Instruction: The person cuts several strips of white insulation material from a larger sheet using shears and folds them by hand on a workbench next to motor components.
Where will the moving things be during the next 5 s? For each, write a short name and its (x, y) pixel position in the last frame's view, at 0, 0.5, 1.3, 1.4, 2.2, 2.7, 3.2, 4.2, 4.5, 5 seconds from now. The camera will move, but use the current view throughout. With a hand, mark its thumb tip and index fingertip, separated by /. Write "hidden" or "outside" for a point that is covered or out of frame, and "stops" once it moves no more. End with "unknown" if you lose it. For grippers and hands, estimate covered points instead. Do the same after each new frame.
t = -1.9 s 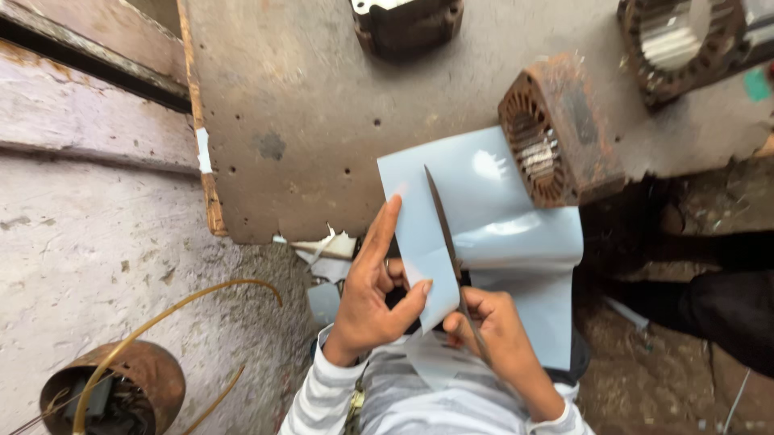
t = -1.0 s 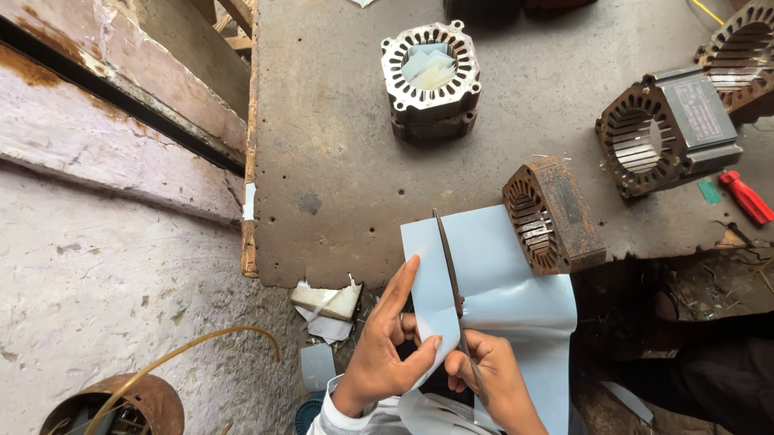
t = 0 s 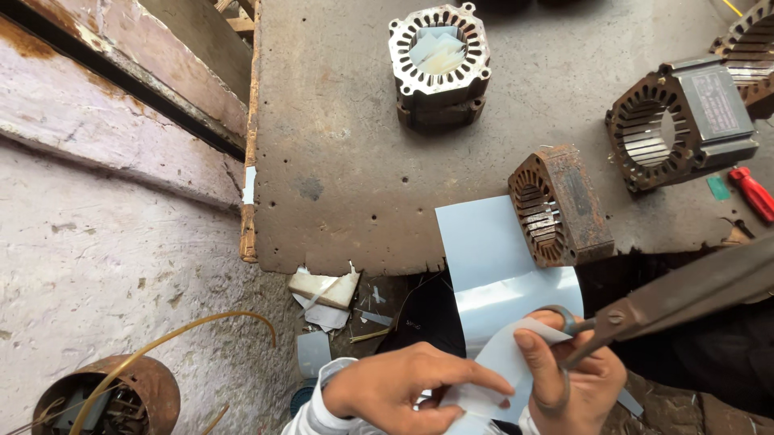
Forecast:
large metal shears: (629, 317) (740, 295) (702, 270) (674, 274) (624, 308) (626, 310) (693, 261) (687, 122) (618, 114) (716, 199)
large white insulation sheet: (505, 278) (505, 278) (505, 278) (505, 278) (505, 278) (505, 278) (505, 278) (487, 285) (479, 260) (473, 247)
white insulation strip: (498, 369) (505, 310) (537, 85) (537, 74) (483, 94) (425, 150) stops
rusty motor stator core: (559, 205) (559, 205) (559, 205) (559, 205) (559, 205) (559, 205) (559, 205) (577, 172) (552, 168) (532, 201)
left hand: (448, 415)/(503, 389) (393, 374)/(420, 343) (484, 152)/(537, 110) (491, 132)/(539, 94) (425, 164)/(462, 127) (424, 173)/(449, 159) (460, 335)/(430, 281) (461, 303)/(463, 260) (462, 289)/(463, 254) (471, 338)/(472, 299)
right hand: (524, 337)/(536, 328) (645, 278)/(643, 294) (605, 282)/(600, 295) (585, 298)/(580, 310) (551, 336)/(555, 344) (554, 343)/(555, 347) (626, 297)/(620, 247) (628, 180)/(617, 174) (583, 152)/(574, 157) (662, 228)/(648, 202)

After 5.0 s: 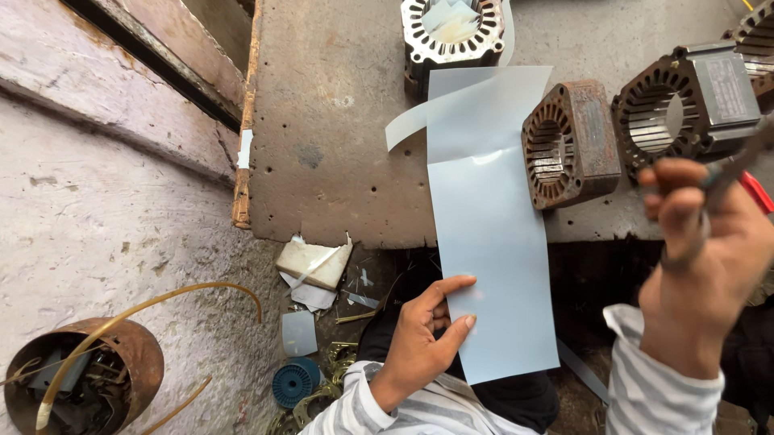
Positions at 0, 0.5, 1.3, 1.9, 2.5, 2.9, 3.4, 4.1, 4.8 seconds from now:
large metal shears: (726, 179) (576, 393) (509, 405) (507, 406) (501, 400) (500, 398) (499, 401) (498, 389) (498, 389)
large white insulation sheet: (490, 217) (485, 221) (477, 220) (476, 230) (473, 227) (472, 227) (476, 231) (480, 231) (492, 225)
left hand: (471, 320)/(473, 282) (468, 331)/(470, 293) (474, 351)/(473, 316) (480, 358)/(482, 333) (480, 355)/(479, 343) (480, 356)/(479, 344) (477, 347)/(475, 319) (469, 344)/(467, 270) (469, 319)/(463, 243)
right hand: (674, 204)/(656, 185) (564, 428)/(552, 417) outside outside outside outside outside outside outside

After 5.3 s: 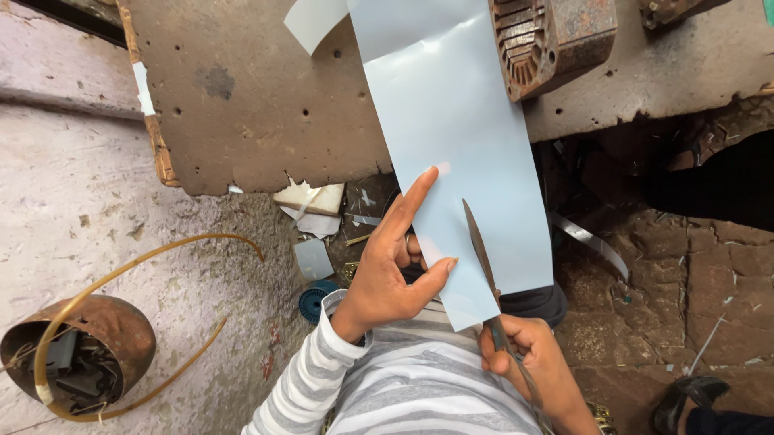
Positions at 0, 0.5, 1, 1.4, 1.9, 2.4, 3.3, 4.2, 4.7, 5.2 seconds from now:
large metal shears: (493, 296) (491, 294) (491, 296) (487, 277) (485, 273) (482, 271) (470, 244) (466, 217) (510, 294) outside
large white insulation sheet: (453, 133) (458, 124) (463, 123) (459, 116) (462, 105) (459, 90) (459, 83) (458, 75) (455, 76) (450, 90)
white insulation strip: hidden hidden (465, 286) (464, 275) (465, 268) (460, 262) (456, 246) (456, 241) (448, 239) (440, 243)
left hand: (447, 263)/(430, 171) (449, 265)/(432, 172) (445, 244)/(423, 151) (448, 244)/(427, 150) (447, 241)/(426, 148) (435, 214)/(409, 123) (433, 212)/(405, 120) (427, 197)/(399, 106) (423, 193)/(404, 110) (454, 172)/(451, 135)
right hand: (498, 362)/(493, 359) (473, 354)/(490, 365) (471, 346)/(465, 340) (468, 335)/(464, 332) (468, 326)/(463, 324) (470, 327)/(461, 319) (457, 312)/(452, 291) (454, 288)/(445, 268) (511, 350)/(519, 341) (698, 111)/(684, 46)

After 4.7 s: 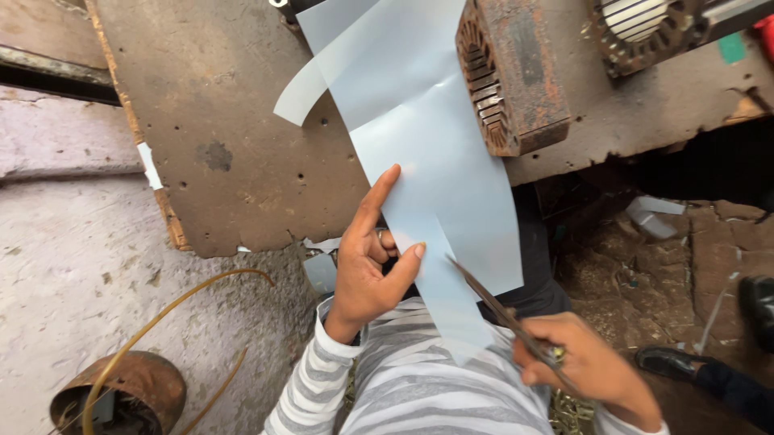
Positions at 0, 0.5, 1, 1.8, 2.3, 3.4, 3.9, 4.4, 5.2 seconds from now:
large metal shears: (508, 320) (762, 125) (601, 43) (591, 109) (610, 123) (487, 333) (469, 270) (474, 291) (474, 289)
large white insulation sheet: (435, 139) (431, 156) (420, 157) (438, 212) (430, 222) (462, 214) (458, 203) stops
white insulation strip: (441, 290) (435, 295) (436, 306) (444, 348) (432, 340) (452, 336) (462, 340) (452, 339) (452, 334)
rusty motor stator core: (513, 73) (513, 73) (504, 69) (521, 115) (512, 123) (532, 140) stops
left hand: (415, 248)/(391, 172) (442, 230)/(436, 195) (434, 232)/(433, 204) (446, 286)/(445, 260) (428, 297)/(419, 253) (431, 307)/(410, 228) (425, 307)/(417, 233) (431, 300)/(415, 230) (432, 299)/(413, 221)
right hand: (512, 377)/(520, 364) (632, 231)/(632, 134) (538, 89)/(534, 87) (543, 159)/(536, 175) (560, 170)/(553, 150) (468, 390)/(468, 376) (467, 376)/(462, 363) stops

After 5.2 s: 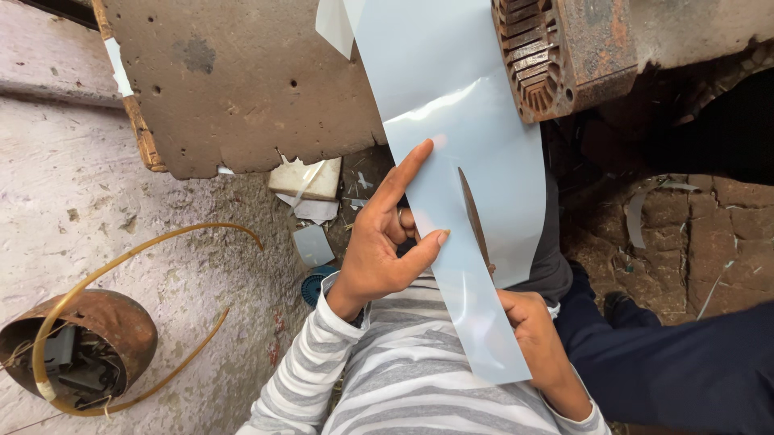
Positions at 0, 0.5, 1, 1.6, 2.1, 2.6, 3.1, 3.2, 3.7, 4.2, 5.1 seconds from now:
large metal shears: (480, 239) (478, 238) (477, 239) (478, 238) (479, 230) (473, 215) (469, 214) (468, 216) (465, 197) (461, 197) (461, 167)
large white insulation sheet: (472, 121) (472, 124) (474, 125) (478, 126) (480, 115) (476, 99) (476, 101) (476, 100) (478, 97) (478, 95) (485, 86)
white insulation strip: (460, 272) (461, 266) (460, 267) (459, 260) (460, 246) (454, 226) (449, 214) (450, 214) (446, 204) (446, 202) (446, 186)
left hand: (439, 236)/(422, 145) (439, 236)/(422, 143) (439, 235)/(420, 143) (432, 207)/(416, 133) (434, 199)/(406, 107) (431, 193)/(396, 102) (422, 175)/(391, 87) (421, 176)/(388, 90) (423, 178)/(390, 87) (423, 176)/(388, 84) (423, 171)/(387, 76)
right hand: (469, 329)/(462, 316) (468, 326)/(461, 305) (464, 326)/(460, 301) (465, 327)/(461, 305) (468, 318)/(460, 298) (466, 301)/(458, 284) (459, 302)/(456, 288) (458, 302)/(455, 290) (460, 282)/(449, 259) (454, 272)/(455, 272) (450, 239)/(441, 228)

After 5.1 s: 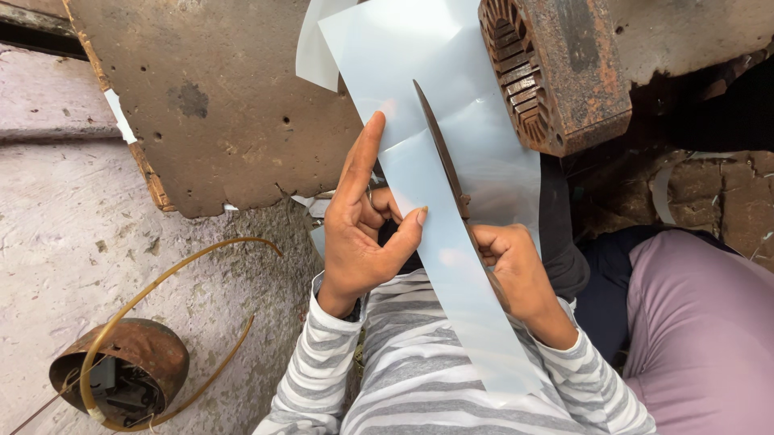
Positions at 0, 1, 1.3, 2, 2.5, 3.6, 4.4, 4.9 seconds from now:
large metal shears: (457, 191) (457, 185) (456, 186) (447, 168) (444, 166) (436, 147) (448, 177) (472, 219)
white insulation strip: (438, 224) (434, 218) (435, 218) (433, 213) (432, 215) (426, 207) (373, 191) hidden
left hand: (415, 208)/(370, 118) (402, 173)/(362, 87) (402, 174)/(364, 91) (403, 182)/(362, 93) (403, 184)/(359, 94) (403, 189)/(359, 99) (360, 173)/(309, 72) unknown
right hand: (448, 268)/(442, 250) (459, 266)/(447, 252) (448, 262)/(445, 251) (438, 240)/(431, 227) (435, 236)/(426, 225) (424, 224)/(419, 209) (431, 223)/(443, 243) (453, 259)/(468, 279)

